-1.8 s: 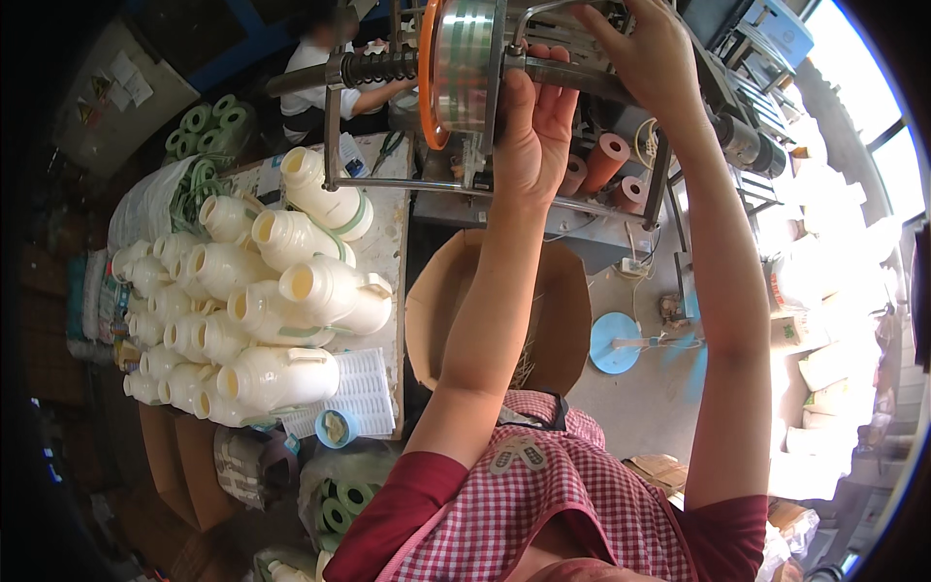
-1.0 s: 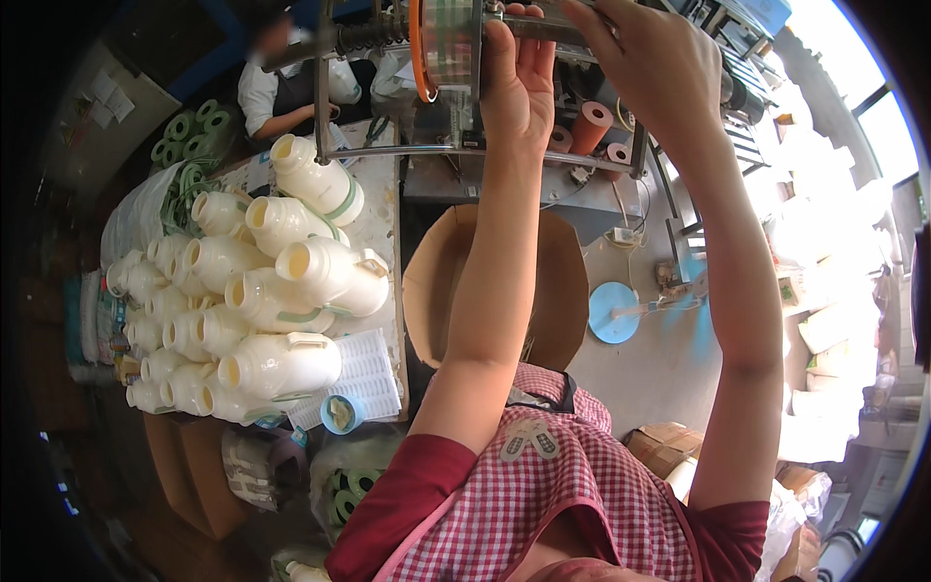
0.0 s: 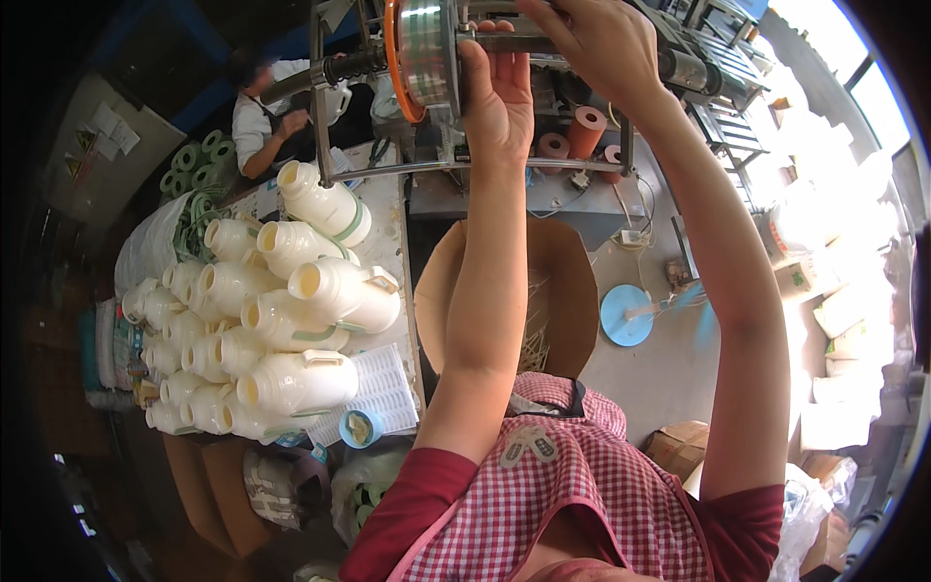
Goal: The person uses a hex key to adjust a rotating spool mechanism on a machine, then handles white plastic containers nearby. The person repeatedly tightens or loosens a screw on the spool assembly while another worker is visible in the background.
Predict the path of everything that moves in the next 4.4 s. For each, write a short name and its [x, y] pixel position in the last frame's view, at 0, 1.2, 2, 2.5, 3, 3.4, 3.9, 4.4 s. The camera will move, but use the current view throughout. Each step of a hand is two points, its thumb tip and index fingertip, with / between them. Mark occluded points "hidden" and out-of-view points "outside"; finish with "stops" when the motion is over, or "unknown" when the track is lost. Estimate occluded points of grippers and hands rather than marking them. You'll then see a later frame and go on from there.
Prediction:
metal hex key: [554, 9] hidden hidden hidden hidden [480, 38] stops
left hand: [464, 50]/[476, 26] [465, 48]/[478, 25] [466, 48]/[474, 22] [466, 48]/[479, 22] [461, 49]/[499, 26] [463, 53]/[495, 24] [454, 48]/[487, 23] [463, 49]/[488, 23]
right hand: [535, 3]/[565, 14] [537, 5]/[561, 14] outside/[570, 7] [524, 16]/[544, 39] [506, 18]/[510, 57] [498, 29]/[473, 70] [472, 34]/[450, 69] [496, 47]/[472, 82]

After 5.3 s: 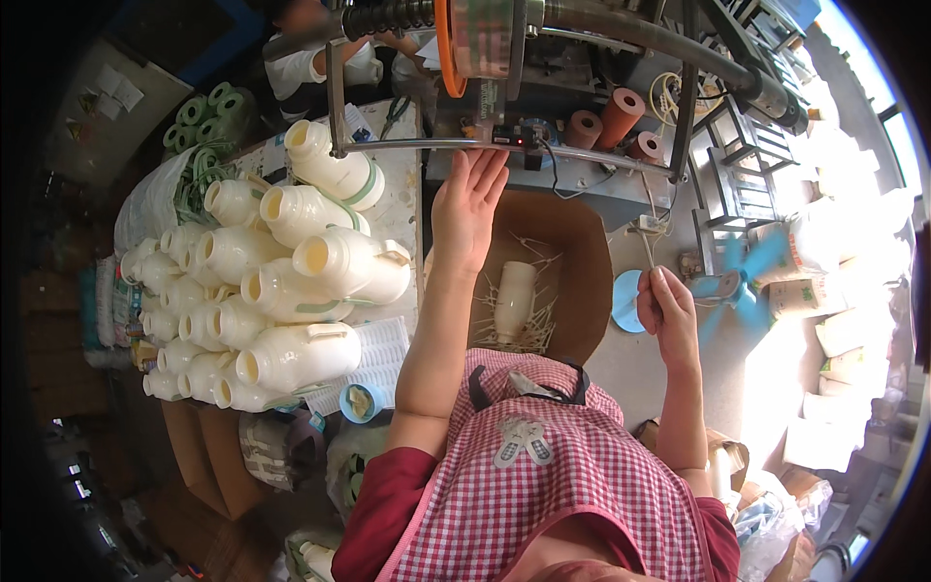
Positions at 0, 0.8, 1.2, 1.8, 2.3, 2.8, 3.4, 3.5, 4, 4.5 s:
metal hex key: [647, 250] [625, 251] [622, 240] [596, 177] [624, 198] [484, 36] outside outside outside [328, 8]
metal shaft collar with set screw: [336, 25] hidden hidden hidden hidden [363, 21] [354, 18] [360, 15] [360, 17] [380, 11]
left hand: [455, 155]/[487, 142] [446, 168]/[481, 154] [421, 177]/[436, 159] [525, 178]/[535, 164] [454, 174]/[462, 160] [337, 36]/[367, 28] [353, 24]/outside [356, 26]/outside [363, 28]/outside [379, 21]/outside
right hand: [660, 268]/[643, 289] [633, 266]/[618, 289] [624, 265]/[606, 274] [598, 197]/[583, 199] [623, 220]/[604, 218] [492, 99]/[479, 88] outside outside [345, 2]/outside [325, 17]/[346, 47]

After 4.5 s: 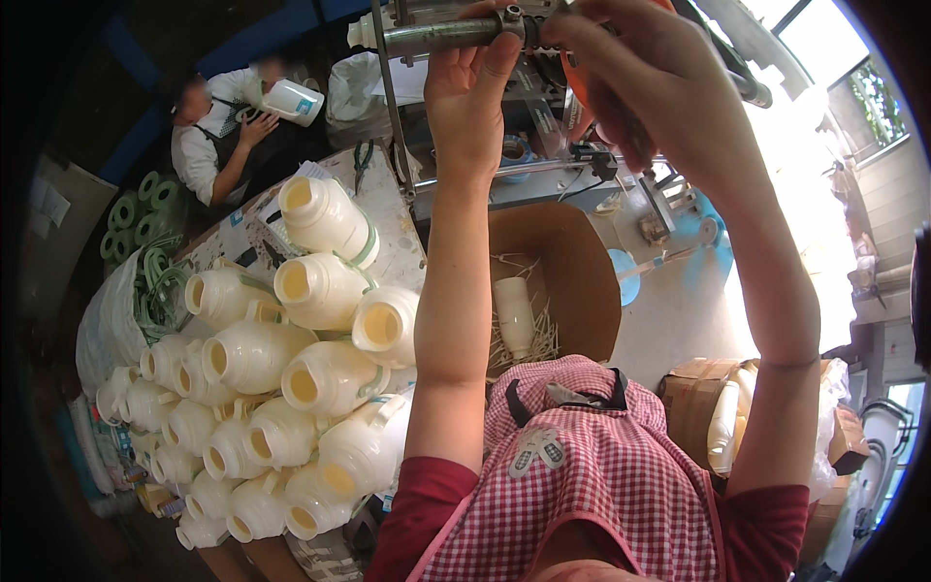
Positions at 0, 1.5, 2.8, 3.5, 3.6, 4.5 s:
right hand: [568, 22]/[574, 62] [593, 44]/[613, 32] outside outside [631, 6]/[650, 11] [548, 22]/[561, 57]

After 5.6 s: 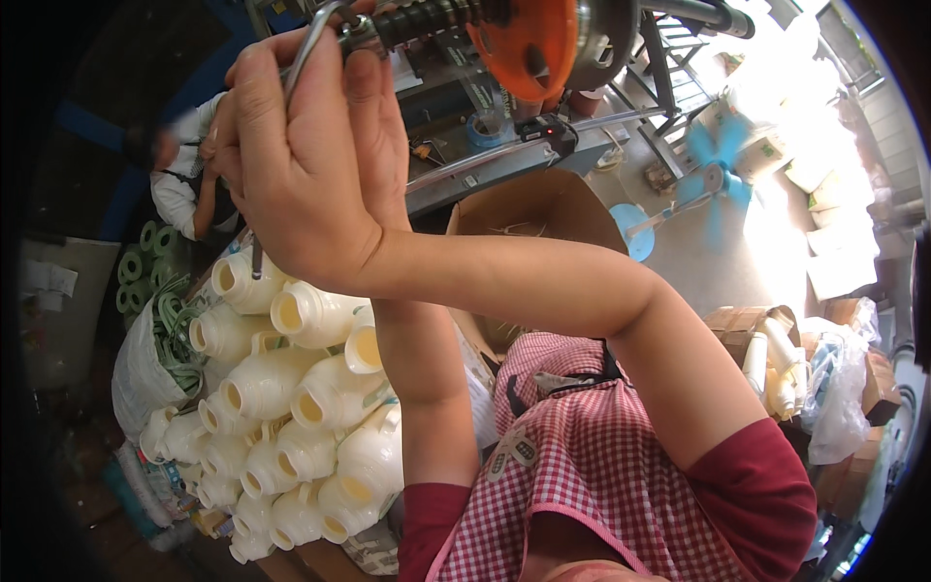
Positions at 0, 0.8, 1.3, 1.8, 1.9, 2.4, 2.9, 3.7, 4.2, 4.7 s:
metal hex key: [298, 65] [496, 382] [625, 302] [650, 327] [650, 334] [650, 366] [667, 317] [680, 267] [673, 268] [628, 272]
metal shaft collar with set screw: [361, 35] [345, 55] hidden hidden hidden hidden hidden hidden hidden hidden
left hand: [318, 73]/[313, 34] [337, 101]/[337, 55] [511, 187]/[495, 160] [515, 219]/[490, 195] [520, 242]/[497, 224] [539, 300]/[525, 290] [539, 241]/[515, 223] [550, 172]/[497, 144] [544, 174]/[503, 148] [579, 279]/[587, 266]
right hand: [255, 52]/[226, 78] [368, 366]/[376, 342] [597, 311]/[601, 331] [731, 272]/[707, 309] [795, 297]/[766, 328] [738, 375]/[711, 389] [676, 289]/[664, 320] [656, 274]/[656, 297] [651, 275]/[652, 296] [629, 288]/[630, 293]

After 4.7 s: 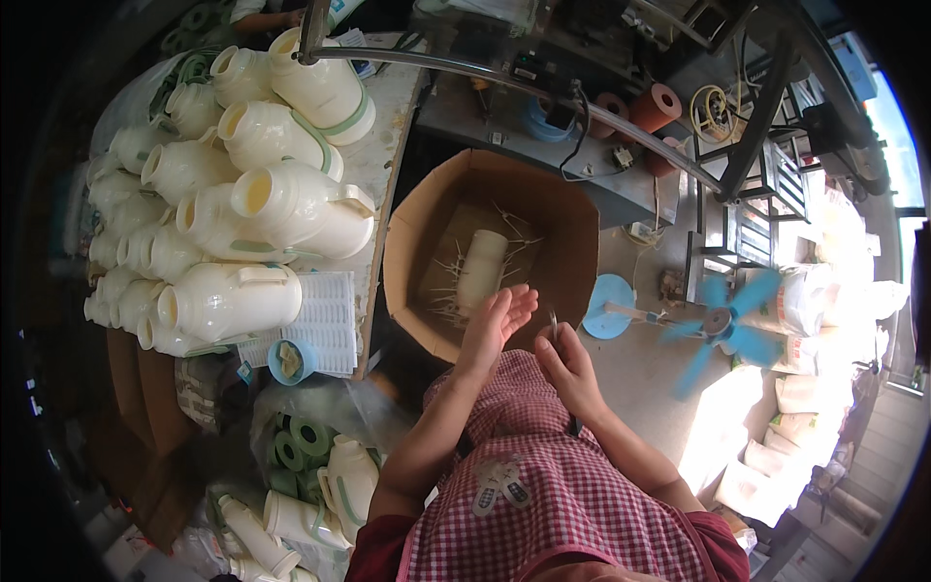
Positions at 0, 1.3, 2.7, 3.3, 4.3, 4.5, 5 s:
left hand: [502, 290]/[524, 287] [433, 353]/[435, 353] [436, 385]/[434, 383] [442, 374]/[441, 373] [434, 350]/[434, 353] [430, 351]/[428, 354] [423, 361]/[422, 364]
right hand: [541, 340]/[540, 346] [573, 404]/[579, 410] [569, 400]/[573, 405] [577, 386]/[581, 393] [571, 349]/[577, 359] [568, 345]/[577, 354] [563, 353]/[569, 358]

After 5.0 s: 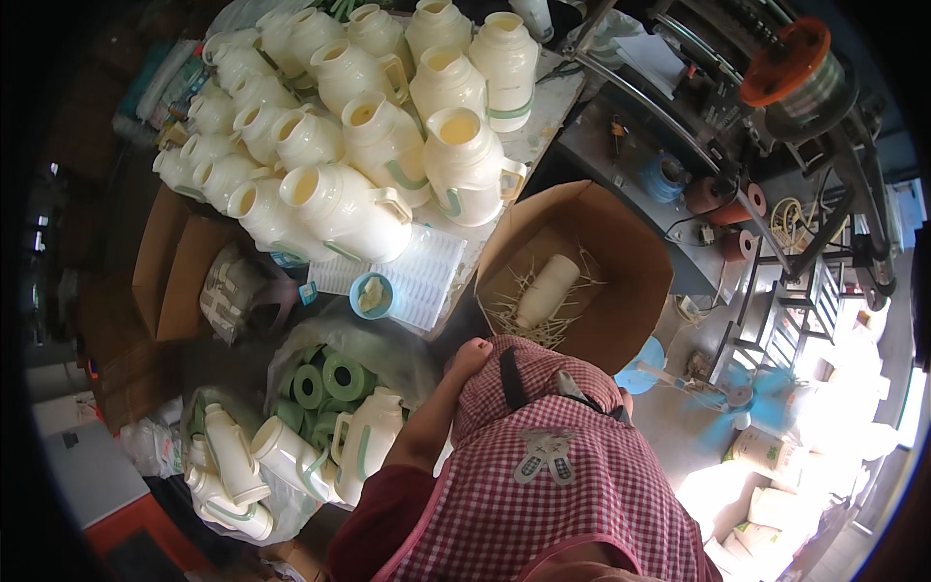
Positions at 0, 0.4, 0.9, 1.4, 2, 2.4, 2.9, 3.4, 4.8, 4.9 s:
white plastic jug with green trim: [349, 76] [349, 76] [358, 76] [171, 337] [267, 403] [352, 360] [313, 355] [283, 432] [359, 390] [355, 384]
left hand: [491, 344]/[486, 347] [435, 187]/[450, 185] [355, 38]/[330, 24] [84, 460]/[80, 442] [244, 402]/[229, 420] [421, 384]/[416, 374] [352, 376]/[338, 373] [275, 480]/[272, 494] [295, 403]/[284, 403] [289, 348]/[274, 340]
right hand: [607, 387]/[608, 394] [608, 387]/[608, 389] [592, 346]/[593, 350] [586, 316]/[586, 321] [606, 333]/[605, 337] [609, 336]/[605, 342] [591, 334]/[594, 337] [592, 321]/[593, 326] [583, 334]/[585, 341] [586, 338]/[589, 344]

